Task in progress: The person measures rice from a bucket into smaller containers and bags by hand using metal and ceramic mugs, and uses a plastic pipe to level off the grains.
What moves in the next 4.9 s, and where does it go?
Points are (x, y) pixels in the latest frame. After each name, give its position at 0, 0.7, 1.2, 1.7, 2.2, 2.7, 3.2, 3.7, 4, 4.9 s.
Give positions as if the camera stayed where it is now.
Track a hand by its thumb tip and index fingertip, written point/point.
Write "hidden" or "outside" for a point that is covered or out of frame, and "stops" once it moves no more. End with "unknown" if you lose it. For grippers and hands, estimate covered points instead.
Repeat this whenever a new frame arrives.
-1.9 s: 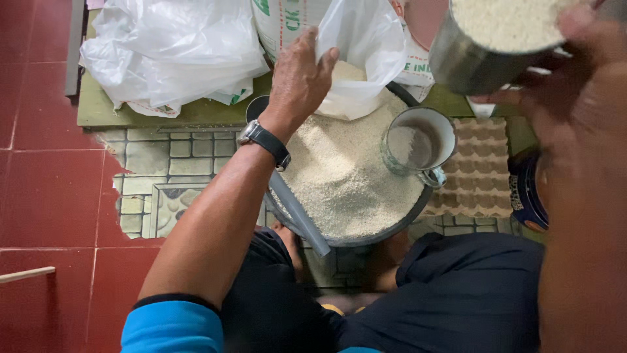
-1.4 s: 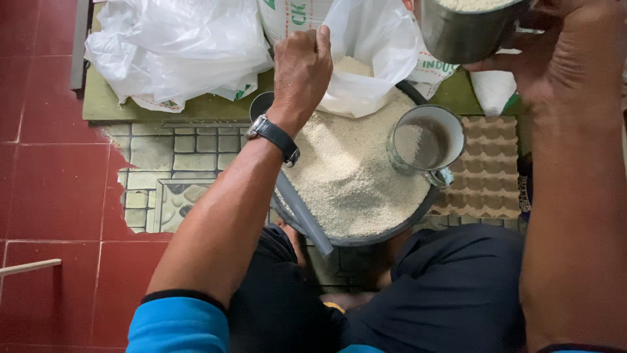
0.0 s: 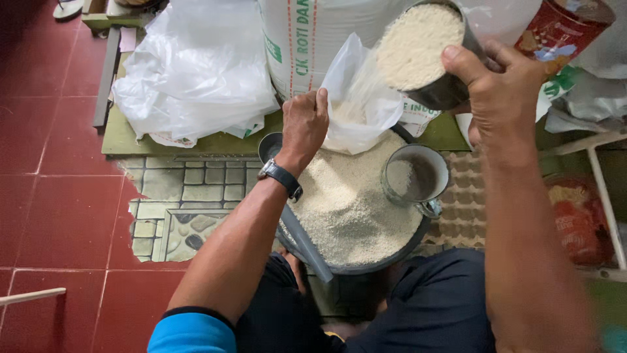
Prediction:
large metal measuring cup: (433, 55) (442, 40) (437, 35) (439, 32) (441, 30) (438, 33) stops
right hand: (449, 51)/(457, 46) (457, 42)/(466, 34) (449, 36)/(463, 25) (440, 37)/(457, 38) (442, 34)/(461, 34) (434, 39)/(477, 21) (434, 43)/(484, 14) (429, 43)/(485, 11) (429, 45)/(486, 11) (422, 48)/(484, 10)

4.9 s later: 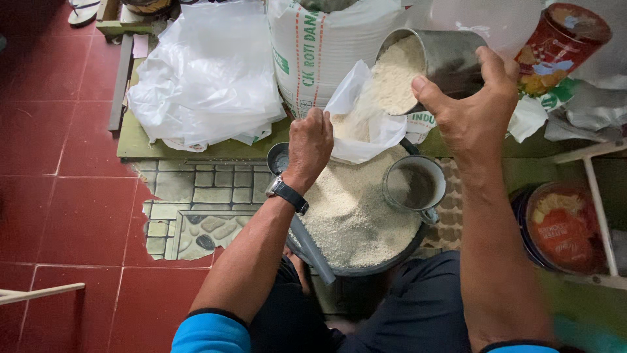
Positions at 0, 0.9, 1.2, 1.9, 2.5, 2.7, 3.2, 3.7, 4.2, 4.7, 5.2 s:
large metal measuring cup: (431, 69) (428, 67) (431, 65) (432, 63) (435, 61) (434, 61) (434, 59) (438, 58) (438, 56) (441, 52) (439, 50)
right hand: (419, 80)/(475, 48) (416, 78)/(477, 43) (416, 79)/(480, 42) (412, 81)/(473, 48) (412, 81)/(466, 52) (410, 82)/(463, 54) (407, 83)/(463, 51) stops

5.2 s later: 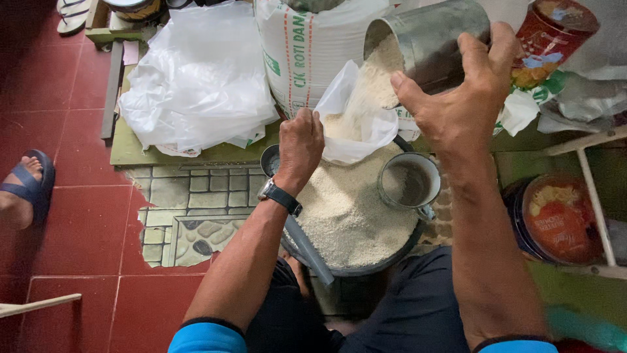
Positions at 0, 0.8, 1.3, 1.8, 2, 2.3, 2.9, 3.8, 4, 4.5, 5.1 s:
right hand: (391, 79)/(451, 42) (393, 76)/(453, 40) (390, 76)/(448, 39) (391, 74)/(451, 38) (392, 74)/(450, 37) (393, 73)/(451, 36) (387, 73)/(449, 34) (385, 71)/(452, 29) (385, 70)/(452, 27) (383, 69)/(452, 10) (382, 76)/(448, 1)

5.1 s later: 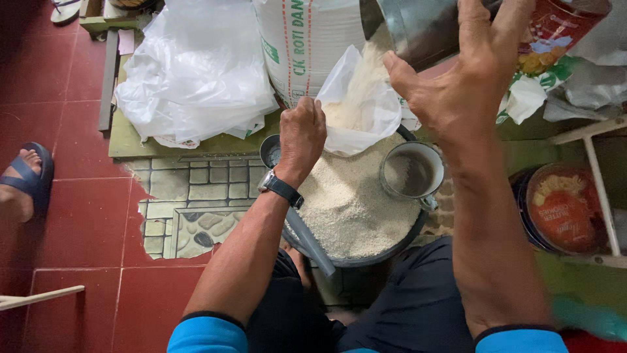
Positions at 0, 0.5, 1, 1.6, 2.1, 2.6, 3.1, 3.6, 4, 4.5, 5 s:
large metal measuring cup: (423, 27) (425, 27) (423, 28) (420, 30) (421, 30) (421, 31) (418, 31) (411, 31) (406, 32) (427, 51) (348, 200)
right hand: (385, 59)/outside (388, 56)/outside (387, 57)/outside (381, 58)/outside (382, 54)/outside (374, 52)/outside (378, 54)/outside (373, 55)/outside (372, 61)/outside (383, 72)/(464, 10) (347, 205)/(377, 189)

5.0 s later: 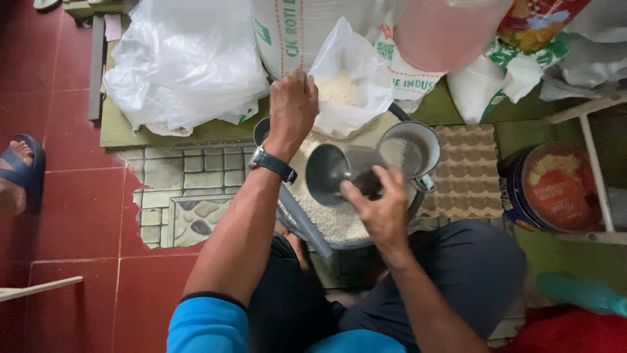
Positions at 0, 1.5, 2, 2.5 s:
large metal measuring cup: (343, 175) (324, 153) stops
white plastic bag with rice: (350, 80) (345, 76) (349, 65) (353, 64)
left hand: (310, 85)/(305, 94) (307, 65)/(306, 91) (301, 46)/(312, 62) (269, 47)/(296, 70)
right hand: (343, 183)/(374, 167) (371, 63)/(382, 85) (384, 29)/(423, 56) (396, 8)/(437, 44)

